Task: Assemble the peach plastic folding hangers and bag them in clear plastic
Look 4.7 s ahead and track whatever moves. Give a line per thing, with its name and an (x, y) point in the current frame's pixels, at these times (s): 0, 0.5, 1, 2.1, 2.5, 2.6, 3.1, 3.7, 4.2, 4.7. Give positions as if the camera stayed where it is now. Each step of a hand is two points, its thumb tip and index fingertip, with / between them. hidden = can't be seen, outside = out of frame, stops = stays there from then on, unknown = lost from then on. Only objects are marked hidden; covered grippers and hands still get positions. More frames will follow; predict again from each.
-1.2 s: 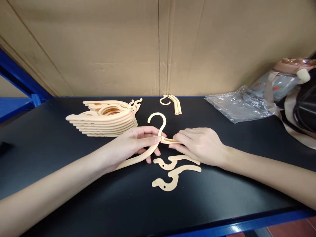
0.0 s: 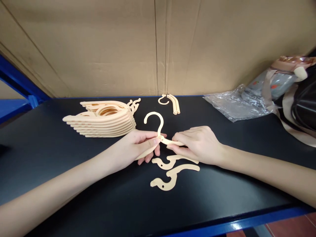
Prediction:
peach hanger hook with attached arm: (155, 145) (156, 146) (158, 146) (177, 139) (179, 143) (179, 143) (179, 145) (177, 145) (168, 131) (177, 134)
peach curved hanger arm: (174, 143) (174, 143) (166, 116) (168, 123) (170, 128) (170, 129) (169, 128) (168, 129) (170, 125) (169, 125)
peach notched hanger end piece: (173, 158) (173, 158) (173, 158) (173, 158) (173, 158) (173, 158) (173, 158) (168, 153) (174, 155) (155, 157)
left hand: (165, 140)/(158, 157) (166, 142)/(158, 160) (165, 144)/(158, 158) (159, 143)/(166, 139) (160, 146)/(169, 142) (160, 147)/(170, 144) (156, 166)/(163, 170) (151, 168)/(158, 171) (161, 153)/(159, 155) (153, 145)/(162, 151)
right hand: (169, 143)/(181, 146) (169, 145)/(179, 146) (170, 139)/(166, 131) (187, 127)/(177, 129) (184, 127)/(177, 130) (182, 127)/(177, 131) (179, 130)/(175, 136) (178, 133)/(173, 138) (169, 156)/(171, 151) (172, 136)/(168, 135)

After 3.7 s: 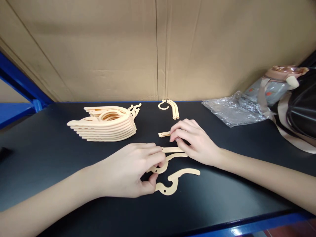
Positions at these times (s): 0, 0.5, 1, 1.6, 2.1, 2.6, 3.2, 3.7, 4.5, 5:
peach hanger hook with attached arm: (177, 149) (168, 136) (177, 139) (176, 144) (177, 149) (176, 148) (176, 149) (176, 149) (175, 152) (175, 152)
peach notched hanger end piece: (168, 158) (173, 159) (155, 161) (151, 156) (148, 151) (136, 148) (150, 144) (153, 150) (155, 153) (155, 153)
left hand: (151, 172)/(158, 176) (161, 158)/(159, 160) (153, 150)/(162, 156) (149, 151)/(153, 148) (148, 150)/(146, 152) (149, 147)/(154, 149) (157, 144)/(153, 152) (159, 148)/(151, 161) (165, 156)/(149, 163) (166, 156)/(148, 162)
right hand: (177, 138)/(173, 143) (168, 161)/(171, 156) (171, 141)/(167, 139) (170, 147)/(173, 145) (172, 158)/(174, 151) (175, 158)/(175, 150) (176, 158)/(175, 151) (176, 160)/(176, 152) (175, 163)/(178, 155) (175, 162)/(178, 154)

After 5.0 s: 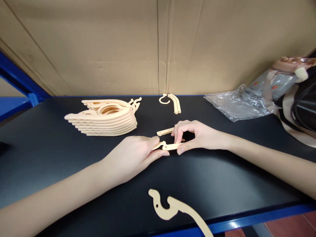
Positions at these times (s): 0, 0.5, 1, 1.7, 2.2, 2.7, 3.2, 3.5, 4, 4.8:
peach hanger hook with attached arm: (177, 146) (176, 147) (176, 148) (177, 149) (177, 149) (177, 148) (190, 151) (187, 151) (180, 152) (164, 167)
peach curved hanger arm: (167, 131) (168, 132) (168, 131) (168, 132) (168, 133) (168, 133) (174, 127) (173, 125) (174, 125) (182, 159)
peach notched hanger end piece: (157, 147) (158, 149) (159, 151) (158, 153) (158, 153) (158, 154) (169, 139) (169, 139) (170, 150) (166, 147)
left hand: (169, 150)/(150, 157) (166, 151)/(150, 157) (170, 153)/(151, 156) (166, 153)/(153, 155) (165, 151)/(154, 153) (166, 152)/(153, 154) (163, 155)/(170, 157) (157, 148)/(168, 153) (165, 156)/(166, 154) (160, 137)/(160, 138)
right hand: (178, 156)/(180, 149) (178, 158)/(180, 150) (176, 158)/(179, 151) (177, 158)/(177, 152) (178, 158)/(177, 151) (179, 157)/(178, 151) (178, 123)/(174, 131) (178, 122)/(173, 127) (179, 126)/(169, 127) (178, 139)/(168, 141)

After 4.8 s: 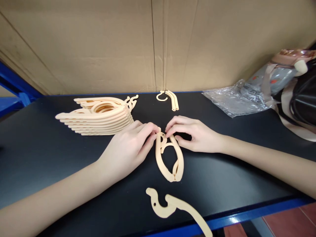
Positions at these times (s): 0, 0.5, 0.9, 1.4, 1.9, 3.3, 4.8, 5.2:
peach hanger hook with attached arm: (162, 165) (156, 141) (155, 142) (154, 143) (156, 135) (155, 132) (157, 134) (158, 135)
peach curved hanger arm: (180, 157) (154, 154) (158, 159) (160, 154) (164, 153) (166, 148) (169, 150) (169, 150)
peach notched hanger end piece: (163, 145) (161, 135) (160, 135) (160, 137) (160, 136) hidden (162, 137) (163, 137)
peach notched hanger end piece: (174, 202) (174, 202) (174, 202) (199, 144) (198, 146) (189, 141) (187, 148) (186, 150)
left hand: (157, 135)/(157, 136) (154, 136)/(159, 136) (146, 137)/(156, 135) (149, 139)/(155, 140) (167, 158)/(166, 155) (167, 152)/(163, 152) (168, 153)/(164, 154) (169, 154)/(167, 153)
right hand: (176, 137)/(166, 139) (170, 147)/(168, 145) (168, 234)/(178, 195) (198, 148)/(200, 151) (194, 154)/(199, 154) (188, 144)/(176, 140) (186, 152)/(184, 148) (185, 152)/(185, 153)

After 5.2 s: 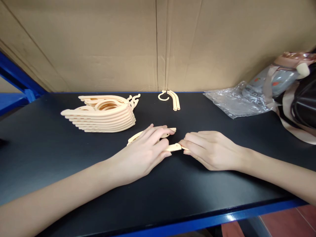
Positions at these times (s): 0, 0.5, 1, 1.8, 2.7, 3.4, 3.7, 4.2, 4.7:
peach hanger hook with attached arm: (159, 133) (160, 133) (160, 128) (155, 130) (154, 147) (180, 160) (180, 161) (174, 140) (172, 149)
peach curved hanger arm: (170, 149) (171, 150) (169, 153) (170, 169) (178, 155) (184, 137) (185, 139) (177, 124) (173, 129)
peach notched hanger end piece: (164, 136) (165, 135) (164, 130) (159, 127) (157, 132) (169, 145) (169, 152) (164, 133) (161, 142)
peach notched hanger end piece: (186, 149) (187, 150) (191, 145) (180, 153) (186, 138) (176, 136) (173, 139) (167, 123) (163, 132)
left hand: (169, 152)/(167, 151) (168, 153)/(167, 154) (166, 146)/(165, 147) (149, 133)/(163, 124) (150, 134)/(162, 129) (167, 151)/(174, 137) (169, 161)/(174, 135) (167, 153)/(171, 124) (167, 152)/(168, 124)
right hand: (185, 151)/(185, 151) (183, 155)/(184, 149) (188, 152)/(183, 149) (186, 177)/(179, 159) (195, 143)/(182, 141) (187, 159)/(182, 139) (189, 166)/(177, 140) (185, 150)/(180, 125) (188, 148)/(178, 141)

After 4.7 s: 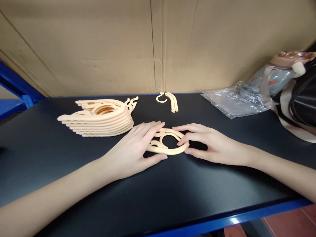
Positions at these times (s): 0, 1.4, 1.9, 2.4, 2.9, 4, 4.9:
peach hanger hook with attached arm: (170, 152) (177, 160) (96, 103) (103, 113) (103, 113) (100, 114) (100, 114)
peach curved hanger arm: (171, 131) (181, 129) (102, 87) (107, 97) stops
peach notched hanger end piece: (159, 145) (161, 153) (77, 101) (85, 109) (86, 110) (83, 110) (83, 110)
peach notched hanger end piece: (161, 134) hidden (82, 92) (89, 100) stops
left hand: (166, 155)/(166, 127) (167, 154)/(172, 125) (89, 104)/(92, 83) (91, 113)/(98, 95) (92, 117)/(99, 97) (88, 110)/(91, 80) (157, 158)/(168, 148)
right hand: (186, 151)/(176, 144) (196, 129)/(181, 121) (188, 130)/(182, 129) (188, 132)/(182, 132) (187, 133)/(182, 135) (187, 135)/(182, 137) (182, 136)/(176, 139)

